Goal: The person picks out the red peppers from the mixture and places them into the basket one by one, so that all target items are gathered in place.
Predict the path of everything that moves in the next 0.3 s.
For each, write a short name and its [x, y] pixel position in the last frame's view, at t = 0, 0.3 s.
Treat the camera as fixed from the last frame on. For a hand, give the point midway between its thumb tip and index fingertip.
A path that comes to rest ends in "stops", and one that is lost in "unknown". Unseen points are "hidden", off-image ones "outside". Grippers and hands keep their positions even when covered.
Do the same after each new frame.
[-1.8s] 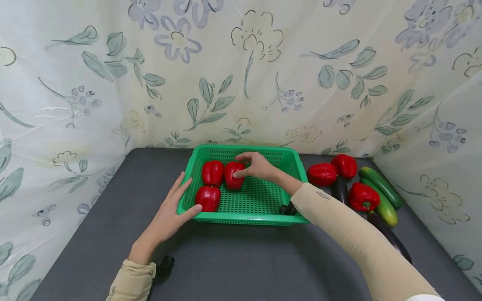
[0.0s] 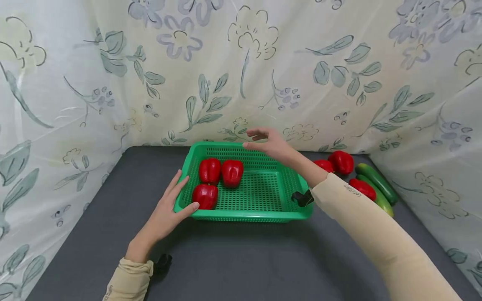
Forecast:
right hand: [247, 139] [258, 135]

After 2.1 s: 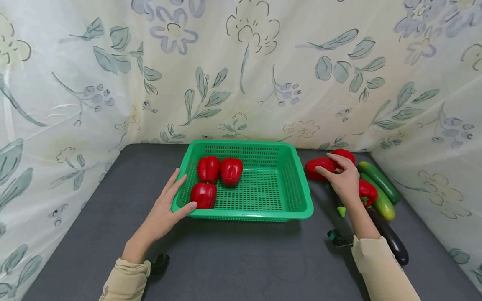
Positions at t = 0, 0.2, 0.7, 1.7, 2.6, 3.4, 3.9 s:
dark eggplant with green stem: [337, 195] [337, 195] [335, 195] [328, 189] [328, 183] stops

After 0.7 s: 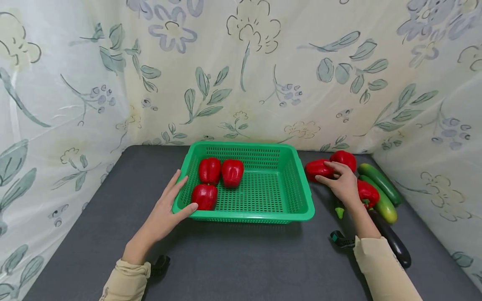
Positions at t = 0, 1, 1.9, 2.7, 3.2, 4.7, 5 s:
red bell pepper: [319, 171] [317, 169] [318, 169] [318, 168] [319, 168] [328, 158] [326, 158]
dark eggplant with green stem: [336, 196] [330, 191] [330, 185] stops
right hand: [325, 168] [318, 166] [318, 165] [320, 164] [320, 164] [331, 156] [329, 157]

